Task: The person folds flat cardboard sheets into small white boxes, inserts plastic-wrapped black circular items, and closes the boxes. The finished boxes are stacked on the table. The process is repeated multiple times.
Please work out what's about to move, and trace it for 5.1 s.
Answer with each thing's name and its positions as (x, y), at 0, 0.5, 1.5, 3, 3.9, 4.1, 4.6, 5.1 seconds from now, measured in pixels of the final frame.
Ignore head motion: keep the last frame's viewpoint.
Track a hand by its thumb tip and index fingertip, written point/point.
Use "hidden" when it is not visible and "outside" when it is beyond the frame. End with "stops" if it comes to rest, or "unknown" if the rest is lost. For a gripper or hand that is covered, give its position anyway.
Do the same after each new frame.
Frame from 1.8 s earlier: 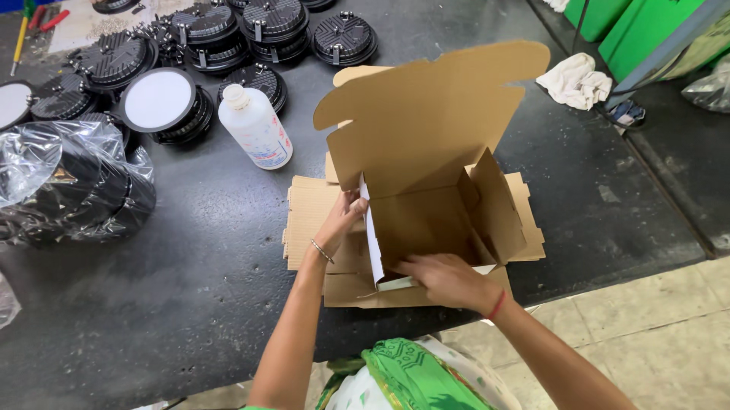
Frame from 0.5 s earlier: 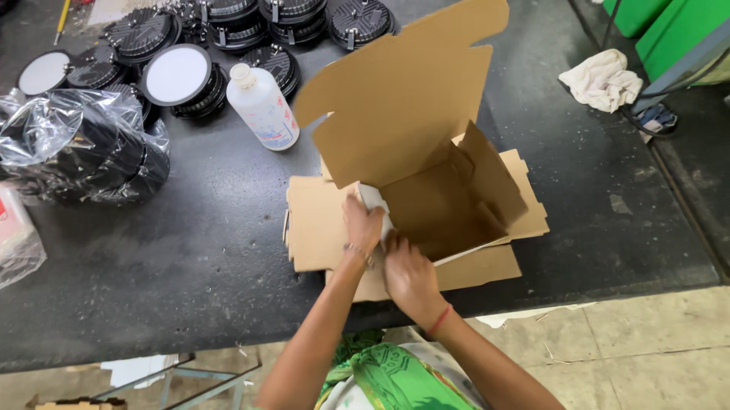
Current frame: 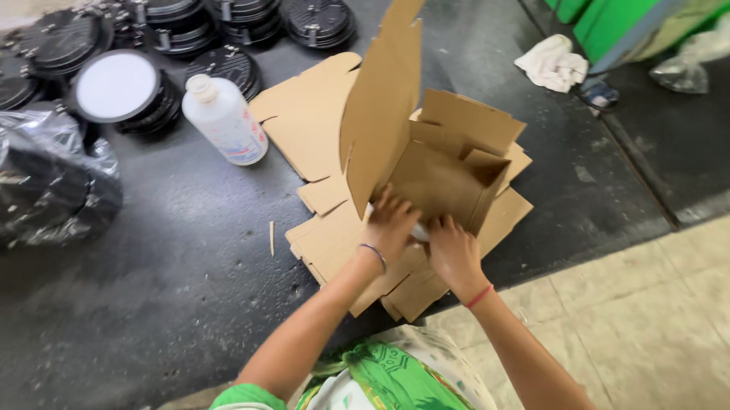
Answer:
white and brown cardboard box: (428, 177) (435, 176) (418, 174) (412, 165) (407, 166) (409, 165) (430, 171) (431, 168)
left hand: (415, 241)/(415, 214) (411, 243)/(407, 228) (388, 204)/(395, 184) (394, 211)/(387, 185) (410, 229)/(402, 216) (412, 229)/(401, 218) (426, 219)/(412, 224) (424, 236)/(413, 224)
right hand: (426, 246)/(434, 229) (417, 250)/(432, 242) (525, 206)/(496, 178) (433, 197)/(429, 197) (418, 236)/(425, 210) (417, 234)/(425, 209) (427, 226)/(432, 214) (433, 233)/(437, 217)

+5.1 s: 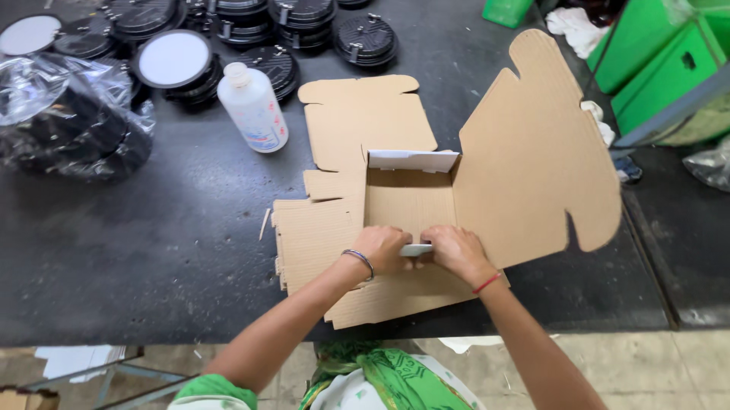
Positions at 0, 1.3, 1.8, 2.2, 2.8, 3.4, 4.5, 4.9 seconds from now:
white and brown cardboard box: (433, 199) (394, 193) (377, 194) (372, 200) (399, 189) (401, 185) (409, 189) (394, 184)
plastic-wrapped black round item: (63, 108) (63, 108) (63, 108) (63, 108) (63, 108) (63, 108) (9, 98) (33, 87)
thin cardboard scrap strip: hidden hidden hidden (395, 249) (448, 248) (499, 285) stops
left hand: (410, 264)/(403, 250) (398, 285)/(404, 277) (386, 279)/(391, 272) (385, 279)/(395, 266) (354, 227)/(363, 213) (402, 252)/(403, 251) (29, 90)/outside (39, 97)/(17, 84)
right hand: (419, 263)/(428, 249) (440, 215)/(440, 216) (416, 223)/(419, 223) (383, 234)/(385, 234) (459, 274)/(450, 237) (431, 246)/(431, 234) (394, 183)/(388, 171) (433, 237)/(446, 235)

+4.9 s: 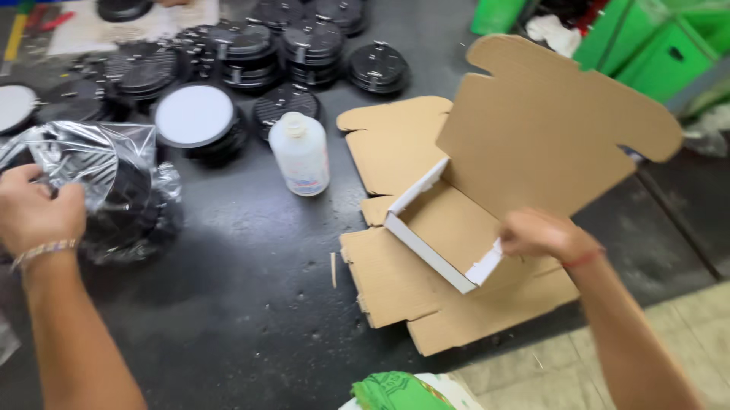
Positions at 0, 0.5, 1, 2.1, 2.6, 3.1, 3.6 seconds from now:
white and brown cardboard box: (468, 205) (488, 206) (478, 206) (463, 207) (474, 202) (473, 202) (481, 203)
plastic-wrapped black round item: (78, 173) (475, 205) (463, 226) (474, 227) stops
left hand: (73, 182)/(43, 171) (459, 208)/(463, 183) (458, 234)/(454, 205) (372, 255)/(374, 260) (381, 235)/(337, 201) (438, 120)/(426, 104) (455, 135)/(454, 107)
right hand: (508, 248)/(518, 244) (558, 297)/(558, 282) (564, 177)/(579, 166) (534, 144)/(540, 137) (557, 150)/(560, 143) (554, 158)/(565, 150) (539, 168)/(559, 158)

